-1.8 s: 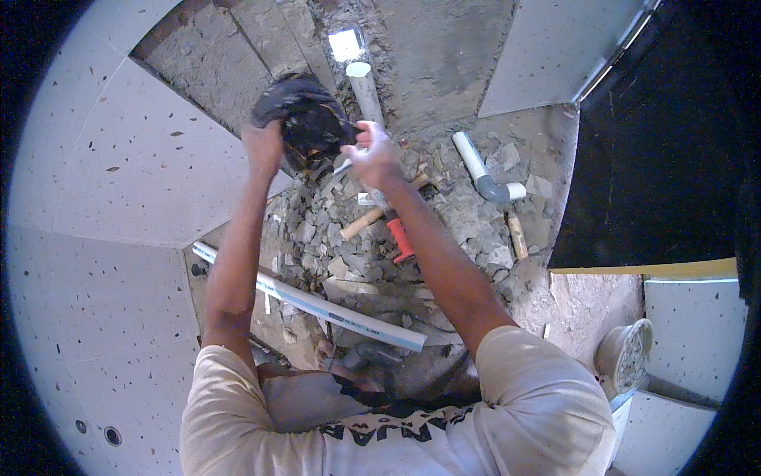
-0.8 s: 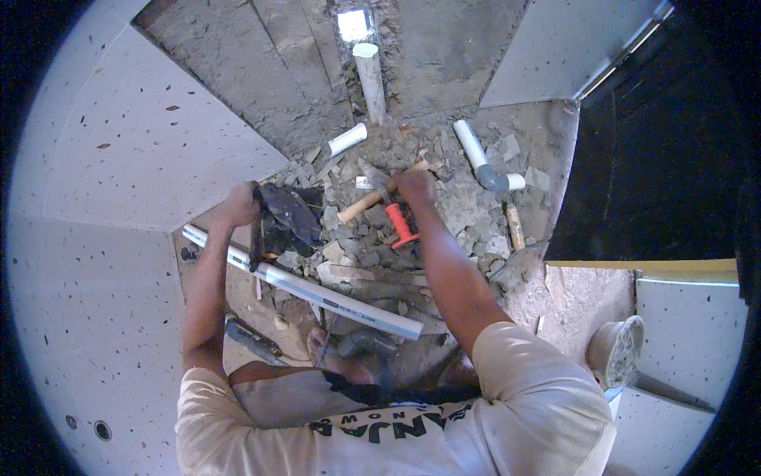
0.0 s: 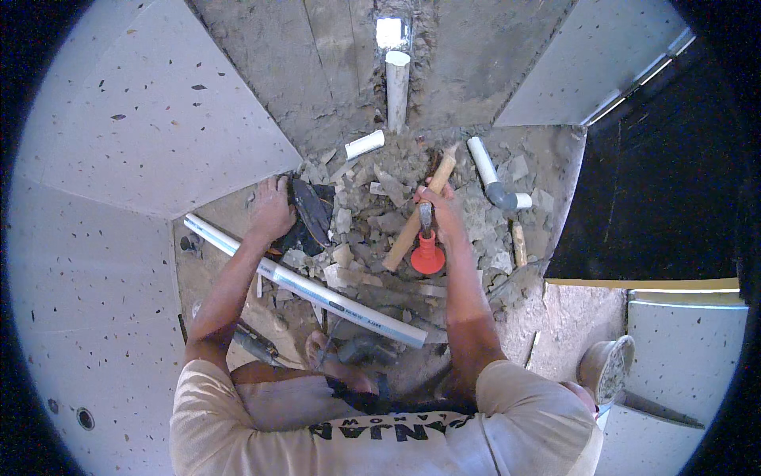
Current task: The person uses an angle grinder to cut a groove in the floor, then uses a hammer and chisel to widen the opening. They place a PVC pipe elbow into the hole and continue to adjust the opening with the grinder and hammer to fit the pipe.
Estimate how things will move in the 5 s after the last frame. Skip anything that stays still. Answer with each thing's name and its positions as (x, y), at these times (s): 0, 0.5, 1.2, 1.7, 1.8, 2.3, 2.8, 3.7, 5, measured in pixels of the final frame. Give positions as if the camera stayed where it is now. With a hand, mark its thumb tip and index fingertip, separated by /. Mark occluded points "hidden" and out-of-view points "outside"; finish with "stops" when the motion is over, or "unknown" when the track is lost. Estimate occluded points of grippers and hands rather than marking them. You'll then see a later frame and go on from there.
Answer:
wooden-handled hammer: (424, 207) (306, 48) (350, 100) (348, 104) (347, 108) (343, 98) (376, 82) (374, 100) (380, 113)
chisel with red grip and guard: (427, 238) (426, 235) (415, 205) stops
left hand: (289, 208)/(283, 179) (306, 218)/(304, 186) (312, 221)/(308, 187) (313, 223)/(309, 189) (313, 223)/(308, 188) (312, 226)/(308, 188) (300, 232)/(310, 193) (303, 249)/(314, 205) (305, 241)/(314, 206)
right hand: (422, 189)/(425, 182) (393, 176)/(392, 156) (407, 148)/(413, 135) (413, 155)/(420, 141) (413, 163)/(420, 150) (389, 178)/(399, 174) (387, 173)/(379, 180) (356, 155)/(354, 160) (342, 149)/(346, 151)

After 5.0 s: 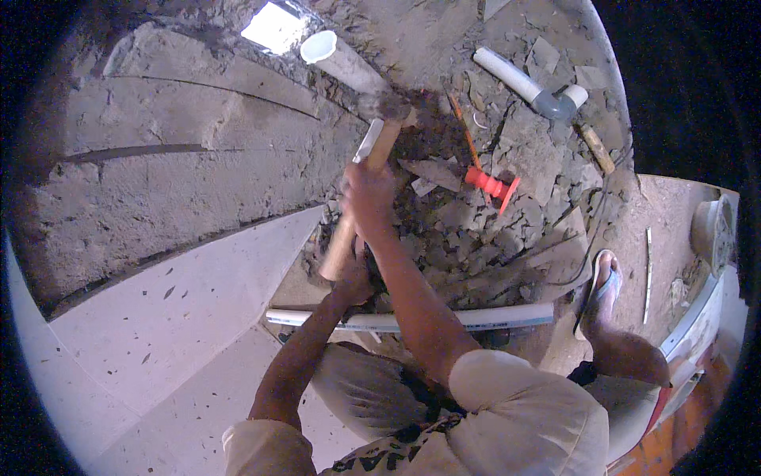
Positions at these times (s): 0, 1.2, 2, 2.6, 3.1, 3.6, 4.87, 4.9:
wooden-handled hammer: (369, 181) (401, 196) (383, 176) (400, 194) (399, 198) (395, 201) (464, 144) (472, 135)
right hand: (351, 173)/(357, 168) (381, 182)/(391, 177) (361, 166)/(374, 161) (373, 182)/(389, 176) (378, 177)/(390, 176) (374, 177)/(382, 177) (483, 156)/(476, 136) (484, 145)/(475, 125)

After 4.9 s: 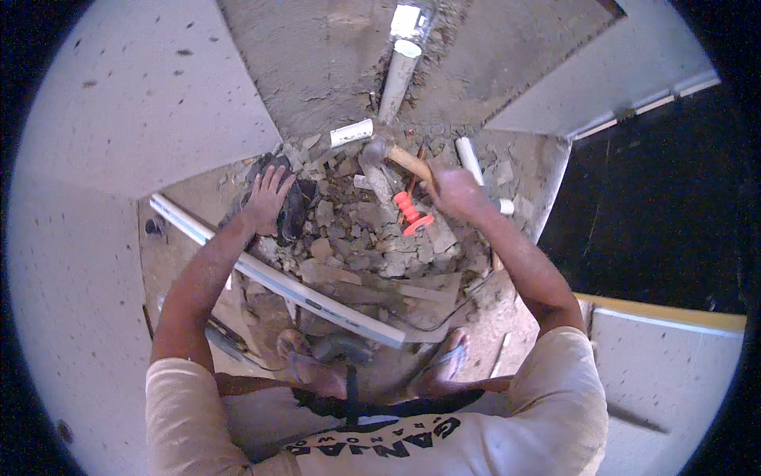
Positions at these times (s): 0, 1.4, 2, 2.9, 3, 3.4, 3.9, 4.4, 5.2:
wooden-handled hammer: (426, 174) (417, 133) (420, 135) (418, 140) (420, 149) (461, 205) (473, 234) (471, 244) (470, 246)
right hand: (429, 184)/(433, 170) (410, 143)/(423, 129) (410, 146)/(427, 136) (403, 147)/(423, 140) (408, 160)/(425, 152) (445, 207)/(461, 204) (464, 231)/(470, 228) (468, 251)/(475, 246) (465, 224)/(470, 224)

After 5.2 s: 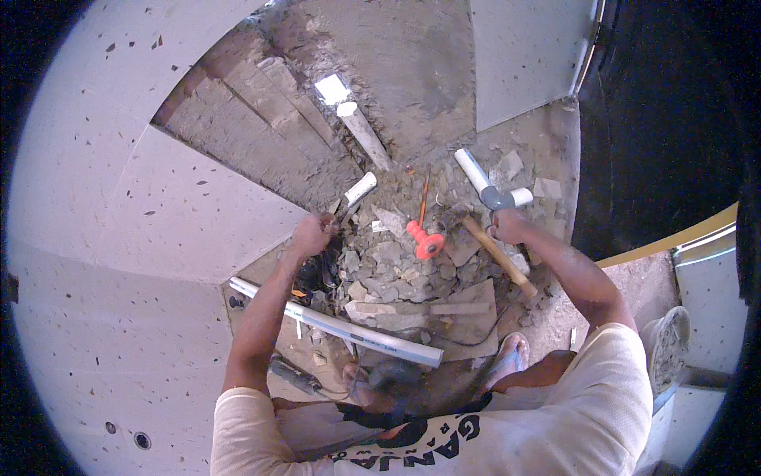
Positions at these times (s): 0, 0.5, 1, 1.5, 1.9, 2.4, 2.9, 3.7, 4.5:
grey PVC elbow fitting: (395, 372) (395, 372) (395, 372) (395, 372) (395, 372) (395, 372) (399, 370) (341, 191) (342, 95)
left hand: (333, 227)/(330, 222) (288, 232)/(287, 227) (285, 285)/(288, 287) (307, 332)/(304, 332) (305, 340)/(303, 342) (335, 358)/(333, 357) (387, 389)/(379, 364) (289, 245)/(264, 202) (329, 395)/(311, 366)
right hand: (493, 230)/(500, 228) (495, 219)/(494, 221) (493, 205)/(495, 206) (503, 209)/(507, 205) (530, 213)/(534, 193) (521, 218)/(522, 199) (465, 253)/(463, 238) (347, 218)/(350, 182) (342, 119)/(362, 89)

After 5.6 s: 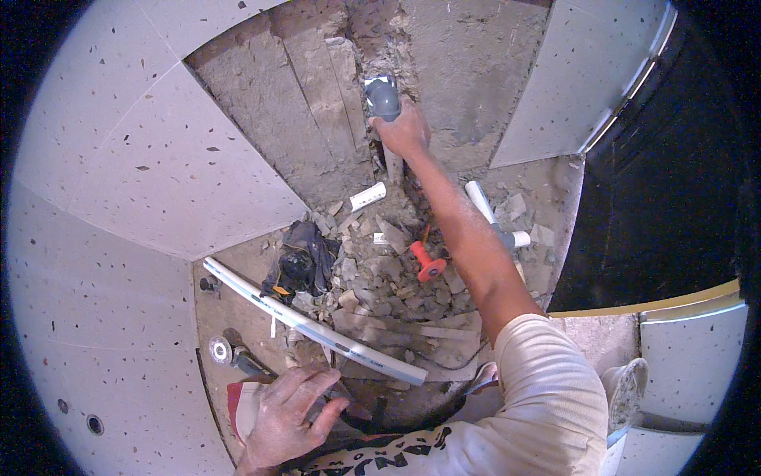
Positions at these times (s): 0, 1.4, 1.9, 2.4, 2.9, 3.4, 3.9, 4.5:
grey PVC elbow fitting: (383, 98) (388, 97) (394, 108) (405, 109) (397, 110) (410, 105) (463, 109) (475, 117)
left hand: (343, 405)/(336, 376) (338, 419)/(328, 390) (341, 414)/(328, 384) (342, 408)/(331, 377) (349, 409)/(342, 375) (346, 279)/(344, 243) (398, 142)/(393, 116) (392, 131)/(391, 108)
right hand: (374, 119)/(402, 103) (380, 125)/(405, 102) (390, 134)/(411, 112) (403, 138)/(423, 107) (393, 140)/(416, 110) (404, 135)/(425, 97) (457, 133)/(480, 100) (467, 138)/(493, 107)

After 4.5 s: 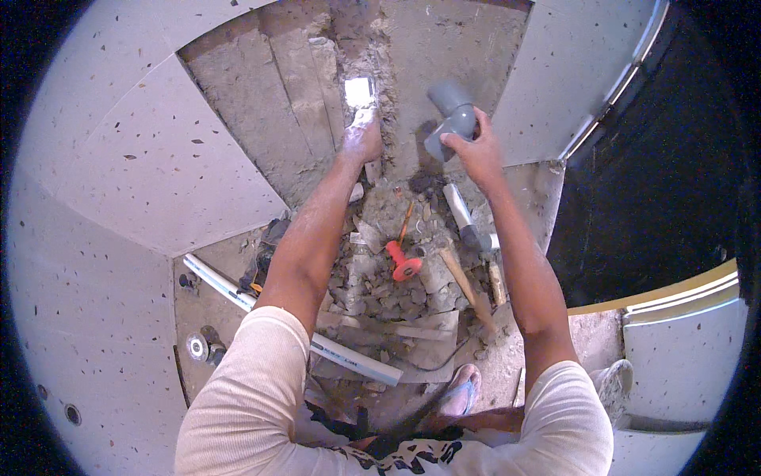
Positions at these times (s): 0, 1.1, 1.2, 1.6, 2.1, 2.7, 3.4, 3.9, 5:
grey PVC elbow fitting: (453, 118) (377, 110) (377, 111) (374, 113) (368, 102) (375, 99) (374, 101) (376, 99) (376, 111)
left hand: (373, 132)/(373, 110) (347, 176)/(349, 154) (341, 188)/(345, 169) (325, 229)/(327, 217) (319, 238)/(323, 225) (342, 223)/(343, 209) (350, 202)/(349, 188) (343, 201)/(342, 187) (350, 199)/(350, 186)
right hand: (444, 137)/(471, 108) (371, 139)/(393, 102) (369, 139)/(391, 102) (372, 137)/(392, 104) (360, 119)/(384, 94) (367, 116)/(388, 96) (368, 120)/(392, 98) (370, 121)/(393, 98) (367, 133)/(391, 110)

